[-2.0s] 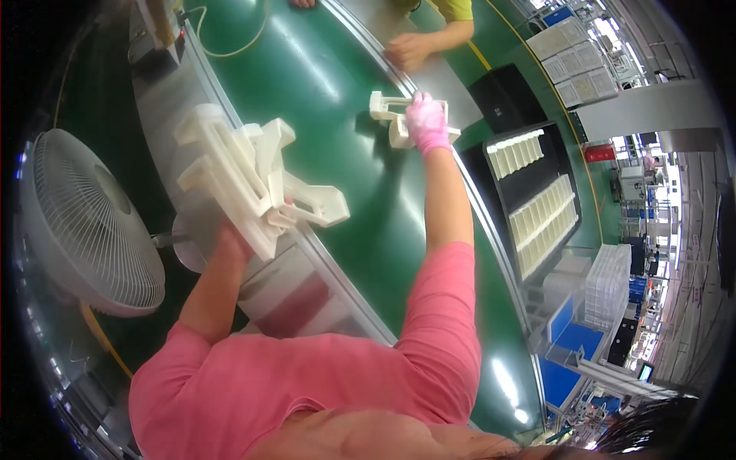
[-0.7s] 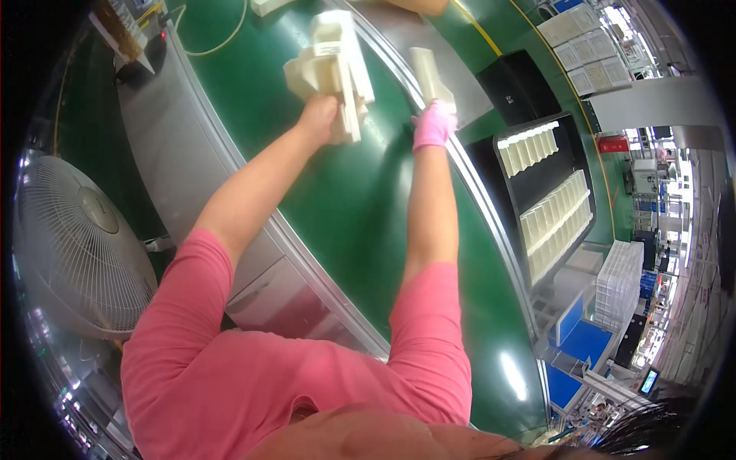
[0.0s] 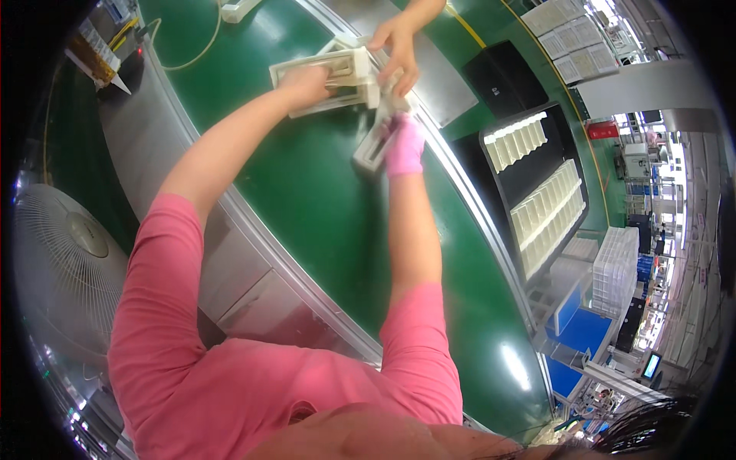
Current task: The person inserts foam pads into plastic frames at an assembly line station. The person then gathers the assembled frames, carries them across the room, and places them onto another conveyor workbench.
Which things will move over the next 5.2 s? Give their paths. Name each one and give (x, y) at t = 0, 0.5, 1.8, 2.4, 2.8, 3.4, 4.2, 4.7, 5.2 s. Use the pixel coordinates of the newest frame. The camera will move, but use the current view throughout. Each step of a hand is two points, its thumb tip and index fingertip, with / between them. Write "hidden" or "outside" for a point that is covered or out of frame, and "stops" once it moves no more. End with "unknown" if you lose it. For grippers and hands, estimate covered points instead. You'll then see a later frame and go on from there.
bunch of white plastic frames: (331, 78) (299, 61) hidden (296, 57) stops
white plastic frame: (379, 132) (352, 109) stops
white plastic frame: hidden hidden (352, 313) (367, 140) (371, 130) (369, 139) (370, 139) (375, 116) outside
left hand: (331, 93)/(324, 80) (310, 73)/(312, 54) (325, 336)/(336, 297) (356, 186)/(340, 147) (352, 173)/(339, 141) (359, 182)/(356, 164) (362, 184)/(361, 167) (356, 172)/(349, 142) (353, 180)/(352, 174)
right hand: (396, 113)/(399, 107) (381, 114)/(402, 114) (393, 294)/(401, 284) (366, 166)/(361, 145) (374, 144)/(370, 131) (374, 174)/(379, 152) (376, 179)/(380, 160) (373, 180)/(381, 160) (366, 265)/(369, 248)

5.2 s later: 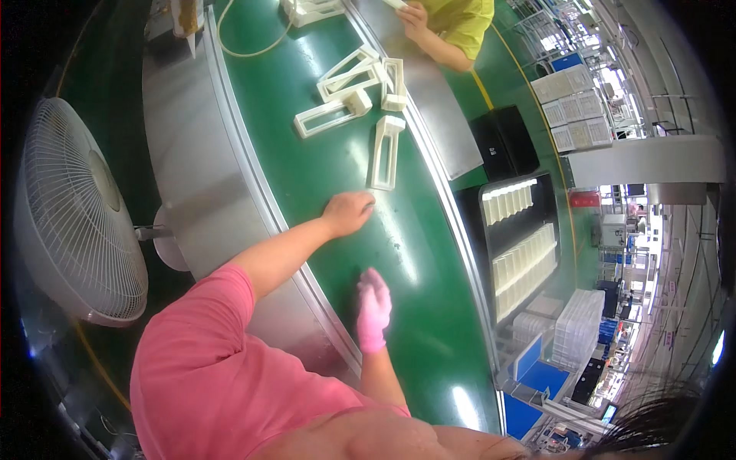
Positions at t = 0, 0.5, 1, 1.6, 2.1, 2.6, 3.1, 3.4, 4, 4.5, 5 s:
left hand: (371, 208)/(371, 203) (348, 260)/(352, 246) (316, 281)/(321, 266) (318, 279)/(321, 269) (318, 276)/(321, 268) (313, 294)/(320, 283) (324, 380)/(335, 375) (321, 400)/(331, 399) (297, 390)/(320, 391) (299, 381)/(323, 382) (300, 381)/(323, 383)
right hand: (368, 285)/(372, 271) (324, 321)/(338, 301) (325, 316)/(339, 298) (329, 312)/(342, 295) (332, 310)/(344, 295) (332, 327)/(352, 313) (342, 396)/(366, 391) (325, 414)/(350, 411) (307, 417)/(329, 417) stops

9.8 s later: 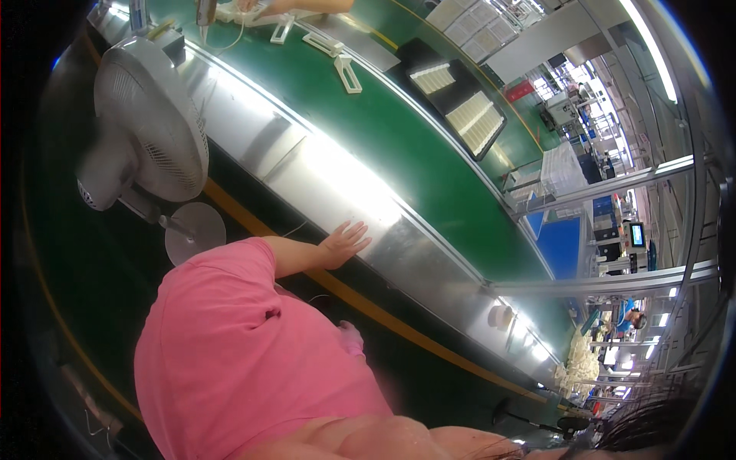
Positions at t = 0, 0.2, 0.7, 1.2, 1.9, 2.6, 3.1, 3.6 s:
left hand: (351, 252)/(370, 238) (350, 251)/(369, 237) (367, 316)/(389, 314) (383, 338)/(390, 334) (446, 381)/(447, 377) (481, 384)/(482, 382) outside outside
right hand: (341, 326)/(342, 321) (345, 330)/(347, 325) (358, 361)/(359, 355) (380, 411)/(379, 413) (369, 435)/(366, 433) (464, 453)/(460, 451) outside outside

